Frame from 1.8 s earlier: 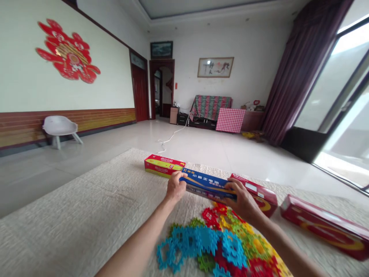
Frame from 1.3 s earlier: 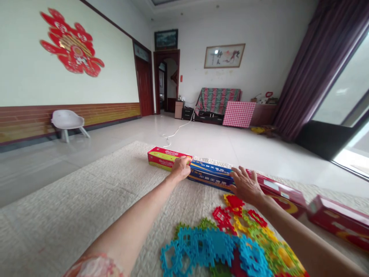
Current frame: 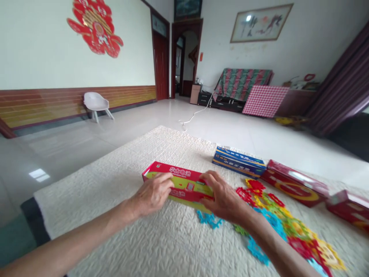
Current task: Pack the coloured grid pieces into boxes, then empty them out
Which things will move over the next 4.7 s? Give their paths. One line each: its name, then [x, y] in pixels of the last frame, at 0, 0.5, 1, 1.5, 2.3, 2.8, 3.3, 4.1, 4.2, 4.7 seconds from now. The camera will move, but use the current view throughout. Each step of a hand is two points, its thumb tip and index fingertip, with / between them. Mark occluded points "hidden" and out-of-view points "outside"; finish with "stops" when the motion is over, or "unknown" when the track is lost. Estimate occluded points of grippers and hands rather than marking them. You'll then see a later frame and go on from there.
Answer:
red and green battery box: [180, 185] [212, 242] [217, 199] [214, 204] [214, 196] stops
left hand: [169, 187]/[173, 191] [201, 255]/[206, 260] [210, 213]/[212, 216] [185, 196]/[191, 182] [187, 179]/[185, 166] [185, 179]/[186, 167] [185, 184]/[192, 177] [184, 184]/[188, 172] stops
right hand: [204, 197]/[199, 183] [253, 265]/[244, 240] [242, 223]/[240, 202] [234, 233]/[244, 216] [234, 232]/[240, 217] [247, 219]/[245, 204] [235, 209]/[231, 191] [240, 206]/[230, 190] [239, 202]/[232, 192] [255, 174]/[255, 179]

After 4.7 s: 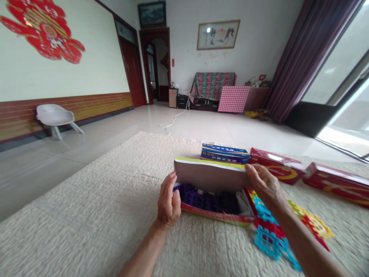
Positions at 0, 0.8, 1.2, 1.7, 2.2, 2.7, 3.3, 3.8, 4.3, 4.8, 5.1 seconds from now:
red and green battery box: [212, 199] [212, 199] [211, 198] [216, 206] [216, 209] [214, 209] [209, 208] [209, 212] [209, 201] [208, 179] [208, 171]
bunch of purple grid pieces: [206, 201] [206, 201] [208, 201] [212, 212] [213, 223] [211, 221] [212, 241] [219, 260] [225, 269] [220, 235] [225, 244]
left hand: [176, 191]/[176, 176] [180, 191]/[182, 179] [179, 187]/[180, 176] [177, 184]/[178, 173] [174, 197]/[174, 176] [174, 192]/[176, 179] [170, 194]/[168, 187] [170, 185]/[166, 183] [175, 183]/[173, 180] [175, 169]/[170, 162] [175, 162]/[171, 156]
right hand: [245, 165]/[244, 169] [243, 167]/[238, 177] [240, 186]/[242, 176] unknown

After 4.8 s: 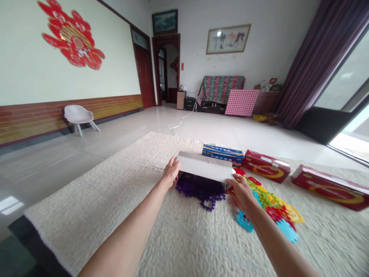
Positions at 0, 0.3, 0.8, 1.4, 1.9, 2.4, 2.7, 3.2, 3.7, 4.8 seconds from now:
red and green battery box: [204, 171] [205, 165] [209, 157] [214, 170] [214, 217] [213, 213] [210, 212] [213, 211] [212, 210] [218, 214]
bunch of purple grid pieces: [201, 189] [202, 179] stops
solid purple grid piece: hidden hidden [201, 172] [209, 189] [209, 234] [216, 231] [216, 231] [209, 227] [216, 207] [233, 185]
left hand: [179, 162]/[175, 157] [179, 156]/[176, 152] [183, 146]/[180, 141] [186, 153]/[182, 148] [174, 182]/[171, 200] [178, 187]/[179, 188] [178, 188]/[178, 187] [179, 188]/[178, 188] [179, 188]/[179, 188] [218, 227]/[214, 230]
right hand: [227, 179]/[231, 174] [227, 173]/[231, 168] [229, 165]/[234, 160] [254, 164]/[247, 167] [247, 202]/[249, 221] [248, 205]/[252, 202] [232, 216]/[233, 229] [219, 223]/[220, 237] [222, 204]/[222, 209] [237, 182]/[236, 180]

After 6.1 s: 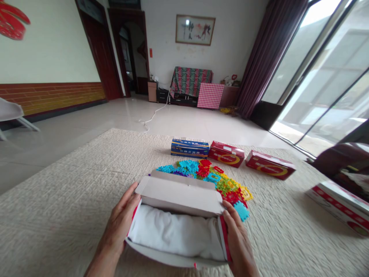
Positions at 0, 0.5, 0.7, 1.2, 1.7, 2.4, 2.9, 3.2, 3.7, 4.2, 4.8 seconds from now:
red and green battery box: [178, 227] [188, 222] [189, 219] [190, 218] [190, 219] [191, 220] [190, 220] [190, 219] [191, 214] [192, 215] [191, 219]
left hand: [138, 191]/[137, 183] [143, 191]/[149, 189] [144, 191]/[146, 187] [141, 193]/[146, 191] [149, 195]/[148, 190] [152, 200]/[149, 196] [150, 199]/[150, 196] [149, 198]/[150, 195] [143, 214]/[154, 193] [156, 222]/[158, 196] [158, 213]/[162, 201]
right hand: [225, 207]/[221, 201] [229, 203]/[229, 198] [232, 206]/[233, 200] [244, 211]/[232, 205] [234, 209]/[231, 204] [230, 221]/[232, 223] [240, 251]/[224, 221] [230, 242]/[223, 217] [231, 233]/[223, 210] [229, 232]/[223, 212] [226, 234]/[220, 209]

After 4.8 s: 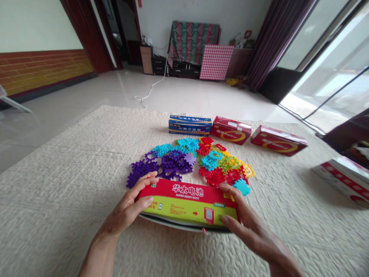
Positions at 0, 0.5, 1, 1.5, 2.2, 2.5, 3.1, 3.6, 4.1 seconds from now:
red and green battery box: [187, 204] [188, 205] [189, 204] [190, 208] [123, 136] [131, 126] [141, 125] stops
left hand: [152, 195]/[158, 182] [153, 197]/[158, 181] [154, 197]/[159, 179] [166, 227]/[176, 188] [123, 143]/[123, 120] [131, 132]/[133, 116] [141, 134]/[144, 120] [114, 190]/[138, 176] outside
right hand: [225, 213]/[220, 189] [226, 236]/[225, 185] [225, 225]/[224, 184] [228, 227]/[227, 186] [216, 206]/[212, 191] [199, 207]/[193, 195] [199, 208]/[192, 196] [197, 210]/[190, 199] [196, 221]/[189, 206]

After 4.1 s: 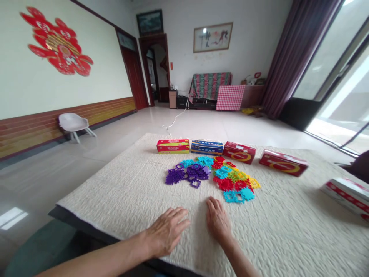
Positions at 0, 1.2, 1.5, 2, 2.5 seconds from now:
bunch of purple grid pieces: [187, 175] [192, 176] [195, 176] [187, 182] [191, 186]
pile of multicoloured grid pieces: [227, 177] [226, 178] [221, 177] [223, 182] [225, 186]
left hand: [176, 236]/[191, 224] [183, 169]/[181, 166] [190, 170]/[188, 168] unknown
right hand: [211, 209]/[205, 200] [242, 178]/[244, 176] [235, 178]/[234, 176] unknown

